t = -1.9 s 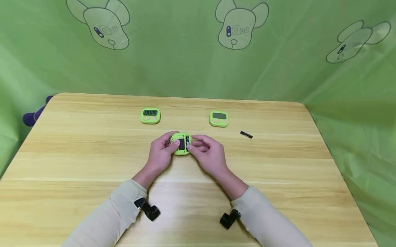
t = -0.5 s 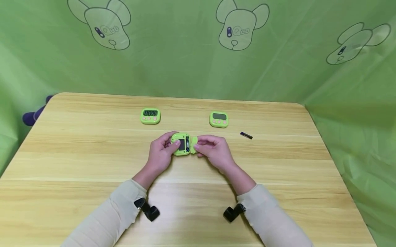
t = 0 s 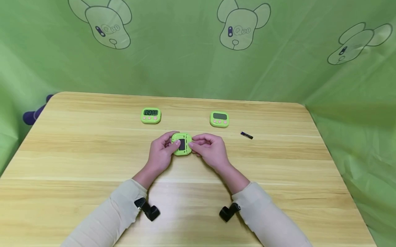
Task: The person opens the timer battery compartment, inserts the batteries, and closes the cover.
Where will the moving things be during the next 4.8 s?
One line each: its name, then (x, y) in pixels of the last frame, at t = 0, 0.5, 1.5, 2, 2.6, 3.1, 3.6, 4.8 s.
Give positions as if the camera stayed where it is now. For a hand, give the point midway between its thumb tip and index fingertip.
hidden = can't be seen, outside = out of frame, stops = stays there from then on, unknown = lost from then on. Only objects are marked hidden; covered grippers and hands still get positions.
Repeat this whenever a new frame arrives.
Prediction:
green digital timer: (181, 144) (183, 147) (179, 136) (183, 130) (185, 117) stops
left hand: (190, 137) (191, 139) (183, 130) (186, 131) (188, 118) (187, 119) (186, 122) (223, 119)
right hand: (200, 142) (200, 145) (196, 139) (203, 128) (202, 119) (202, 117) (204, 126) (233, 121)

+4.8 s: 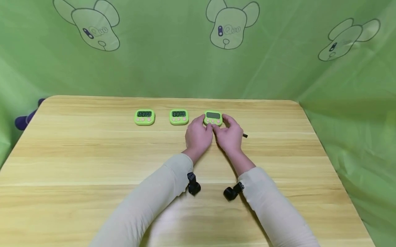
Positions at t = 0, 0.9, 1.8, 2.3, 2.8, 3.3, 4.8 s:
green digital timer: (213, 118) (208, 129) (191, 139) stops
green battery cover: hidden hidden (197, 139) (199, 141) (198, 141) (199, 141) (210, 139)
left hand: (216, 119) (211, 128) (196, 133) stops
right hand: (227, 120) (221, 133) (211, 138) (206, 137) (206, 137) (207, 137) (220, 138)

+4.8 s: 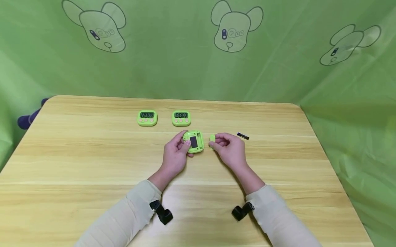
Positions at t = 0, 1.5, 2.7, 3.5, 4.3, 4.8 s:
black AAA battery: (243, 136) (239, 140) (201, 143) stops
right hand: (222, 140) (248, 139) (213, 145) (211, 142) (225, 141) (222, 141)

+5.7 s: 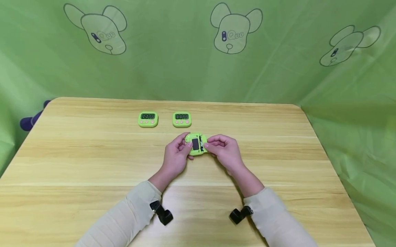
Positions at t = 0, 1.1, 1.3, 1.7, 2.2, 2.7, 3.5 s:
green digital timer: (196, 144) (195, 144) (194, 145) (195, 145) (200, 140) (208, 138) (212, 120)
left hand: (201, 137) (201, 138) (200, 138) (200, 137) (204, 139) (210, 139) (214, 121)
right hand: (215, 143) (212, 139) (211, 140) (210, 144) (217, 142) (228, 135) (230, 120)

